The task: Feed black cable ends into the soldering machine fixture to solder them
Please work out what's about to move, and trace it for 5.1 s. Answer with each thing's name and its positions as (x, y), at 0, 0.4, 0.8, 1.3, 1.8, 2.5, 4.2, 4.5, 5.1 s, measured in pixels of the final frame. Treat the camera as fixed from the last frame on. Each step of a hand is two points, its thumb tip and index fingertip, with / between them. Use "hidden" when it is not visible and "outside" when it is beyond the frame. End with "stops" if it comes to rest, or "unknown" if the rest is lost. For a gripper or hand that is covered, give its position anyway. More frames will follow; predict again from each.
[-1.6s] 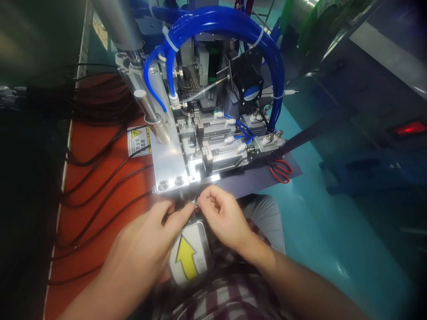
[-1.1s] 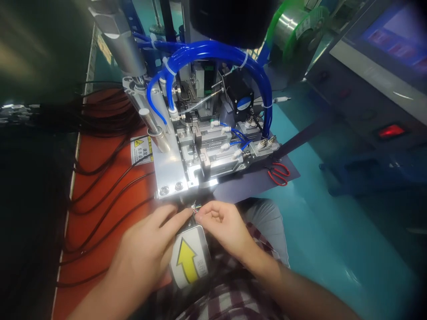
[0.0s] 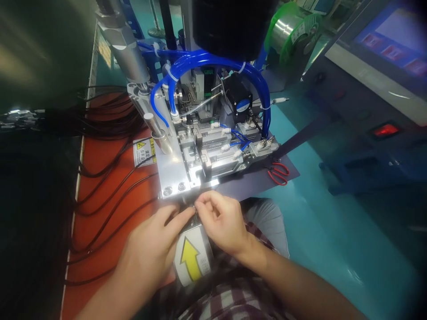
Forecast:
black cable with stripped end: (97, 277) (98, 277) (99, 277) (92, 281) (91, 256) (95, 248) (118, 212) stops
black cable with stripped end: hidden hidden hidden hidden hidden hidden outside (33, 299) (49, 302)
left hand: (174, 225)/(191, 210) (176, 226)/(190, 212) (171, 227)/(188, 212) (165, 227)/(184, 213) (144, 247)/(163, 227) (108, 276)/(133, 241) outside outside outside/(169, 291)
right hand: (199, 204)/(199, 211) (201, 196)/(202, 209) (200, 201)/(206, 212) (198, 200)/(205, 212) (198, 202)/(206, 212) (218, 203)/(216, 214) unknown

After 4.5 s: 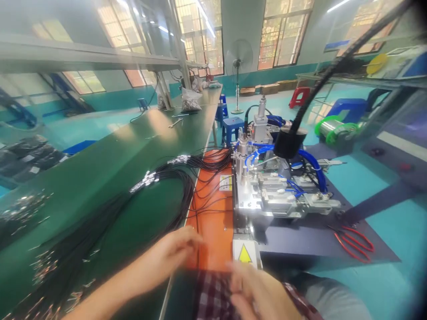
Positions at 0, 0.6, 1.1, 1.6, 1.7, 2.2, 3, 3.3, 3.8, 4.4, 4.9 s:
black cable with stripped end: (195, 222) (200, 225) (212, 222) (214, 220) (213, 220) (213, 220) (215, 216) (216, 217) (214, 218) (213, 220) (210, 224)
left hand: (188, 245)/(203, 247) (217, 266)/(234, 262) (256, 235)/(256, 234) (253, 230)/(250, 233) (251, 231)/(248, 232) (251, 229)/(247, 236) (254, 231)/(249, 240) (256, 240)/(249, 247) (254, 231)/(247, 243) (255, 235)/(249, 240) (244, 230)/(252, 228)
right hand: (233, 303)/(217, 269) (260, 265)/(252, 268) (264, 238)/(262, 238) (255, 234)/(256, 237) (254, 235)/(255, 239) (253, 238)/(252, 241) (256, 238)/(258, 240) (258, 240)/(260, 243) (257, 230)/(257, 235) (255, 230)/(257, 236) (257, 226)/(259, 231)

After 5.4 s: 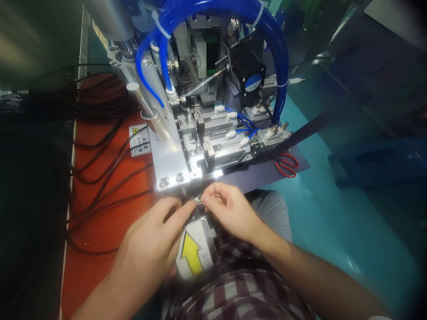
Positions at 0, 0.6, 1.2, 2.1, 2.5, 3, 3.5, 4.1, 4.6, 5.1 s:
left hand: (177, 219)/(193, 205) (174, 220)/(193, 204) (171, 223)/(193, 204) (176, 220)/(192, 205) (175, 221)/(191, 206) (171, 222)/(191, 206) (170, 226)/(191, 206) (172, 221)/(187, 207) (172, 221)/(189, 209) (166, 221)/(186, 207)
right hand: (201, 199)/(204, 204) (203, 198)/(205, 204) (202, 198)/(206, 205) (206, 203)/(205, 212) (206, 201)/(205, 211) (206, 202)/(208, 206) (203, 194)/(203, 203) (200, 195)/(204, 203) (203, 194)/(207, 205) (203, 191)/(212, 209)

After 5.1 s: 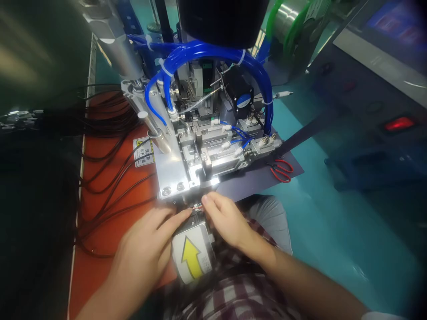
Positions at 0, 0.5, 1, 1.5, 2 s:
black cable with stripped end: (101, 255) (98, 255) (93, 263) (98, 263) (116, 251)
left hand: (168, 227)/(186, 214) (166, 225)/(184, 216) (164, 231)/(184, 215) (171, 225)/(189, 212) (114, 259)/(128, 246)

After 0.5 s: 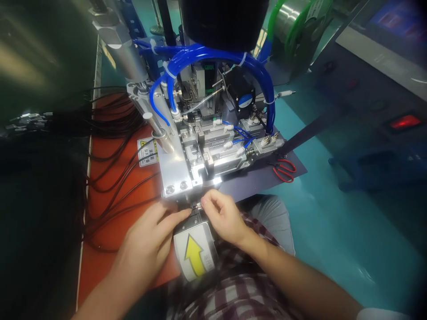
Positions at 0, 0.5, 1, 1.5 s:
black cable with stripped end: (105, 251) (101, 258) (105, 258) (122, 248)
left hand: (169, 223)/(187, 215) (168, 229)/(187, 213) (174, 223)/(192, 210) (120, 256)/(133, 243)

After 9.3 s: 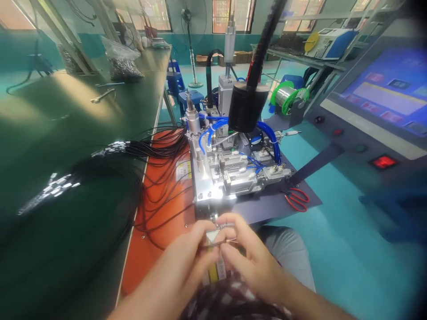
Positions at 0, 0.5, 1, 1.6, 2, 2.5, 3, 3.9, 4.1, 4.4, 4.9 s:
black cable with stripped end: (155, 244) (159, 241) (161, 236) (161, 240) (161, 242) (161, 238) (160, 240) (163, 240) (163, 240) (162, 242) (157, 240)
left hand: (212, 250)/(215, 235) (218, 232)/(218, 224) (215, 225)/(212, 227) (217, 235)/(215, 229) (218, 239)/(218, 241) (219, 230)/(214, 236) (218, 235)/(216, 237) (220, 244)/(219, 250) (221, 241)/(220, 248) (221, 244)/(221, 249) (217, 229)/(209, 243)
right hand: (222, 244)/(215, 227) (222, 226)/(224, 231) (215, 230)/(219, 235) (222, 234)/(224, 236) (223, 238)/(225, 240) (221, 233)/(221, 234) (220, 236)/(221, 238) (228, 241)/(224, 239) (225, 238)/(225, 242) (227, 237)/(227, 242) (218, 222)/(217, 229)

